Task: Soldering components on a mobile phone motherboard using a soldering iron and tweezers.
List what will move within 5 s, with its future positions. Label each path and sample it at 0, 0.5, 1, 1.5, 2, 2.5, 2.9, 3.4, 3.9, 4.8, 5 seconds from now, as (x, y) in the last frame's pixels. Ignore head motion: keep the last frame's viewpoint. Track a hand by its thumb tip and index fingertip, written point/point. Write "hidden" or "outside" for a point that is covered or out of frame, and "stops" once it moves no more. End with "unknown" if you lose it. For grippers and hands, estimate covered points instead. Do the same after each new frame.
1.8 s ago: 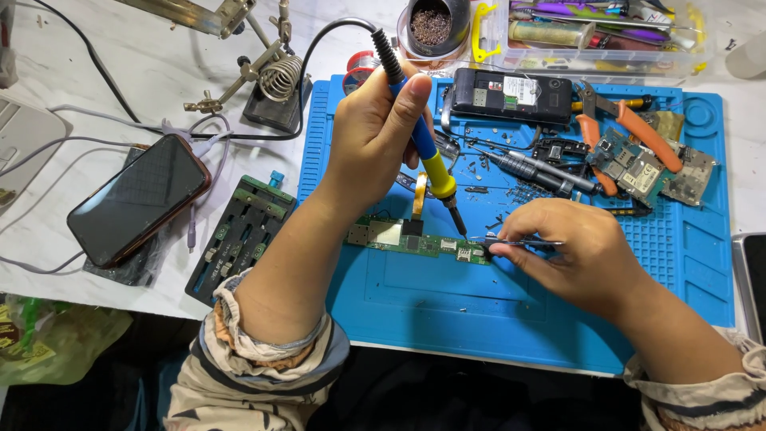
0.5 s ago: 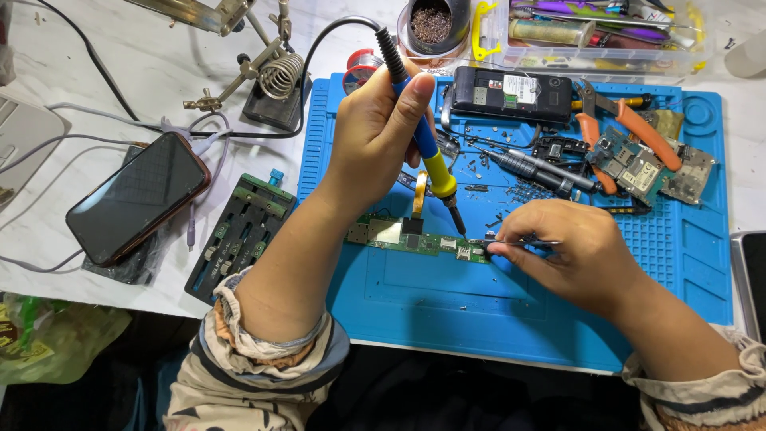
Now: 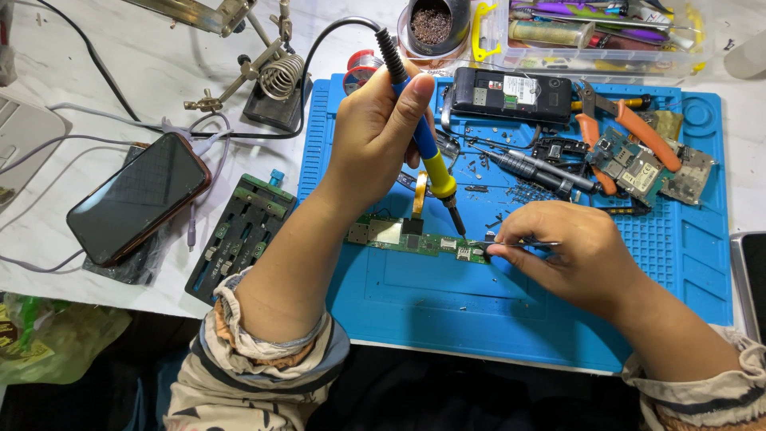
left hand: (424, 86)/(431, 98) (426, 86)/(430, 101) (426, 86)/(430, 104) (426, 86)/(430, 104) (428, 88)/(431, 105) (428, 85)/(431, 103) (428, 85)/(428, 103) (429, 83)/(429, 103) (427, 86)/(431, 103) (422, 77)/(418, 106) (419, 74)/(409, 104)

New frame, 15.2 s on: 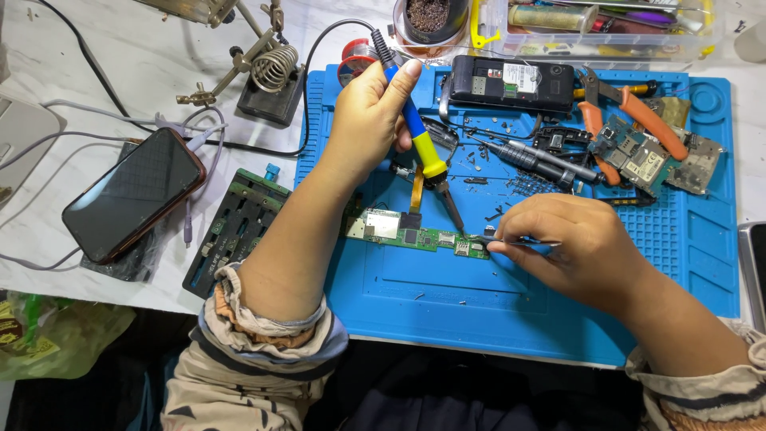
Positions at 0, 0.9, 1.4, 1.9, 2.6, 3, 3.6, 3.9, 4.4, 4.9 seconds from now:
blue and yellow soldering iron: (415, 123) (411, 121) (410, 119) (412, 122) (413, 123) (412, 122) (412, 122) (412, 121) (404, 121) (398, 118)
left hand: (418, 66)/(391, 101) (415, 64)/(391, 100) (411, 60)/(389, 97) (415, 66)/(391, 101) (416, 65)/(390, 100) (415, 65)/(391, 100) (415, 64)/(391, 101) (414, 64)/(392, 99) (405, 62)/(381, 97) (399, 61)/(391, 96)

